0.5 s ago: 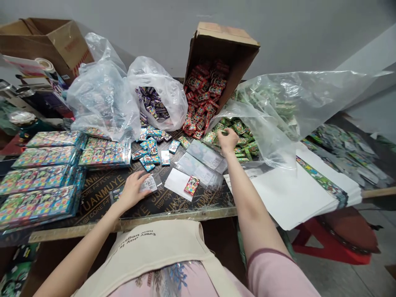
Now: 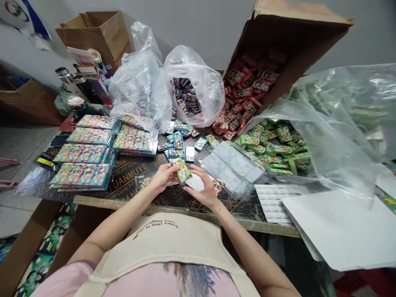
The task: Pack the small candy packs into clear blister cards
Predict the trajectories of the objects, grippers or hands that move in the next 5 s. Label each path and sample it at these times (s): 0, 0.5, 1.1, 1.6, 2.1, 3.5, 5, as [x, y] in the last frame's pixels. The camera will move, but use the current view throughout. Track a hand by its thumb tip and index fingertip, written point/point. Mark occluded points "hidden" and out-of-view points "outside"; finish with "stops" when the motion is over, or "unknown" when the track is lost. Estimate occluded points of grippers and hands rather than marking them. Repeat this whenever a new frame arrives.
green candy pack: [183, 171] [190, 174] [182, 165] hidden hidden hidden hidden
printed card in clear sleeve: [152, 181] [156, 177] [169, 179] [180, 185] [178, 185] [183, 198] [170, 183]
small white paper sheet: [196, 181] [196, 181] [196, 181] [196, 181] [196, 181] [196, 181] [214, 206]
left hand: [183, 167]/[182, 169] [173, 187]/[173, 167] [174, 175]/[172, 162] [173, 164]/[175, 166] [173, 165]/[175, 158] [181, 190]/[181, 190] [207, 216]/[213, 211]
right hand: [186, 187]/[190, 170] [186, 187]/[189, 166] [186, 174]/[196, 153] [189, 163]/[193, 159] [191, 164]/[188, 160] [192, 190]/[190, 186] [225, 198]/[223, 185]

